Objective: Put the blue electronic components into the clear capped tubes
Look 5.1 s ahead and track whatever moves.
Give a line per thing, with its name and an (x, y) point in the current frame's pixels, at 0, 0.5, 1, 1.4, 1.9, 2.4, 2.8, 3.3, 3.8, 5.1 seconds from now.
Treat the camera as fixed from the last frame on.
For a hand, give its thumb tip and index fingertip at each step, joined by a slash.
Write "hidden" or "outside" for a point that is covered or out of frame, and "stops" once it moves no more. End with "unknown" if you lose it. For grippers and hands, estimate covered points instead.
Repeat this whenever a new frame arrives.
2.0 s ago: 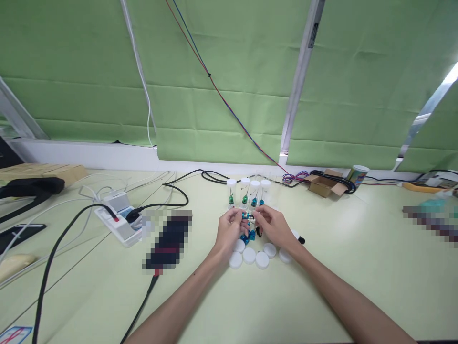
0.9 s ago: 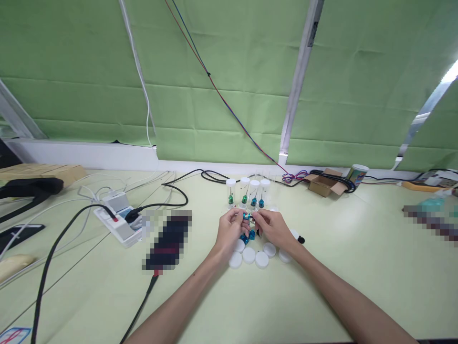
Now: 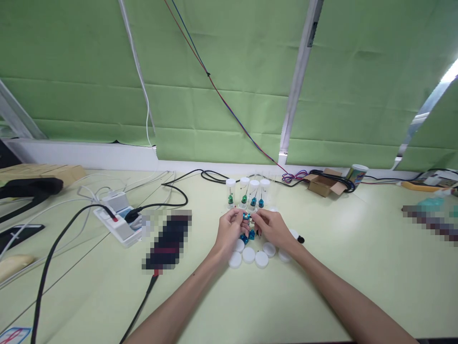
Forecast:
right hand: (253, 214)/(257, 228) (251, 215)/(252, 221) (251, 218)/(251, 220) (252, 216)/(256, 229) (253, 213)/(258, 231) (253, 213)/(258, 231) (253, 213)/(259, 231) (253, 213)/(259, 232) (250, 217)/(251, 215) (252, 216)/(257, 230)

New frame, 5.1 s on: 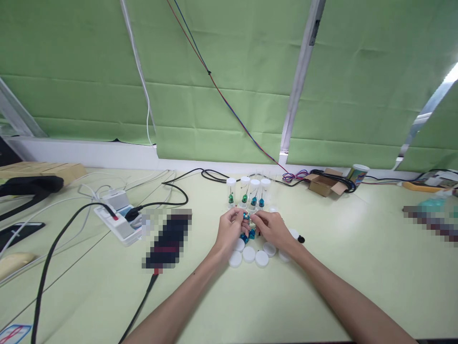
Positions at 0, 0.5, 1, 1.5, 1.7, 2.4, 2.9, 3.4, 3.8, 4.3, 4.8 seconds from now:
right hand: (252, 215)/(257, 229) (250, 219)/(250, 221) (249, 221)/(249, 217) (253, 214)/(259, 231) (254, 213)/(256, 227) (253, 215)/(257, 227) (250, 220)/(251, 218) (253, 213)/(258, 230) (250, 220)/(252, 214) (253, 216)/(253, 221) (252, 215)/(254, 219)

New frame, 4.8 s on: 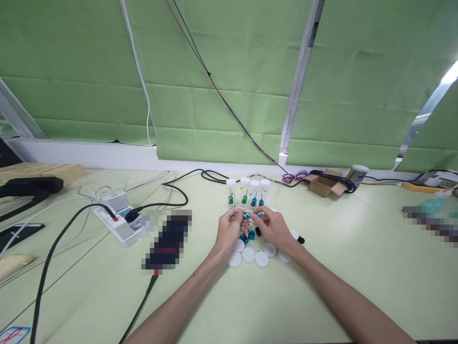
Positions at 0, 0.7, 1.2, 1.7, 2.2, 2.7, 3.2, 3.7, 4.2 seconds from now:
right hand: (252, 216)/(254, 220) (253, 214)/(259, 229) (251, 219)/(252, 223) (250, 220)/(250, 221) (251, 216)/(257, 228) (250, 221)/(250, 221) (253, 215)/(262, 231) (251, 221)/(251, 219) (253, 214)/(259, 230)

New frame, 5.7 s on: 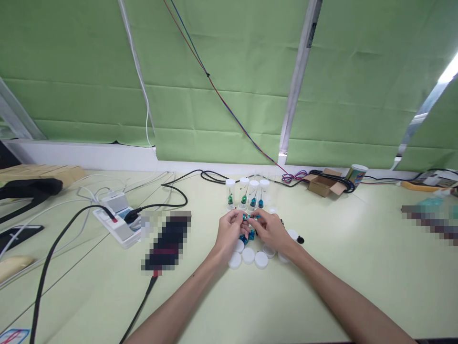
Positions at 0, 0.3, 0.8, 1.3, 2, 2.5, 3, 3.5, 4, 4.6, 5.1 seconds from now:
right hand: (251, 220)/(250, 222) (251, 217)/(257, 230) (251, 216)/(253, 222) (250, 219)/(250, 222) (249, 221)/(250, 218) (250, 219)/(251, 225) (249, 221)/(250, 219) (249, 219)/(250, 222) (250, 218)/(250, 224) stops

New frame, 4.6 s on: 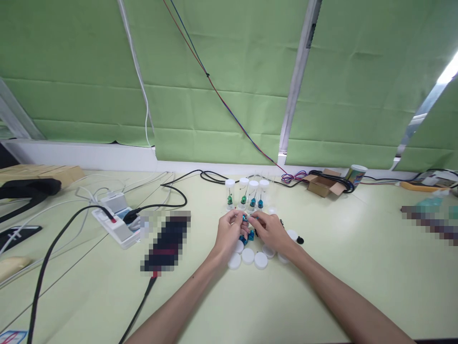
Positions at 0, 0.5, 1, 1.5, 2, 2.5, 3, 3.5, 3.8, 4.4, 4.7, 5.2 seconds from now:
right hand: (250, 218)/(250, 225) (250, 217)/(251, 226) (250, 218)/(252, 227) (252, 214)/(256, 231) (249, 222)/(249, 217) (251, 217)/(254, 228) (249, 221)/(249, 221) (249, 220)/(250, 222) (249, 220)/(252, 228) (249, 220)/(252, 228) (250, 217)/(258, 232) (249, 218)/(260, 232)

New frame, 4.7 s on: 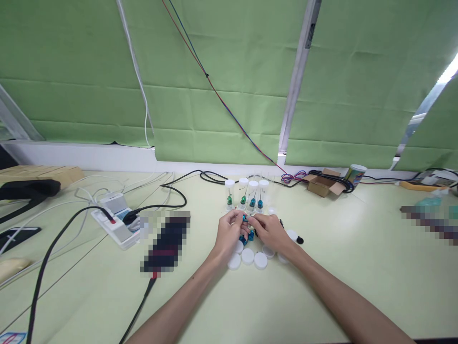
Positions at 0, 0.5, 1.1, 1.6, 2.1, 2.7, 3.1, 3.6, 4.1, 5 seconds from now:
right hand: (249, 218)/(258, 232) (249, 218)/(259, 232) (249, 219)/(258, 233) (248, 219)/(258, 232) (249, 217)/(257, 235) (249, 220)/(252, 229) (248, 220)/(249, 225) (249, 218)/(255, 232) (247, 221)/(255, 234) (249, 219)/(252, 227)

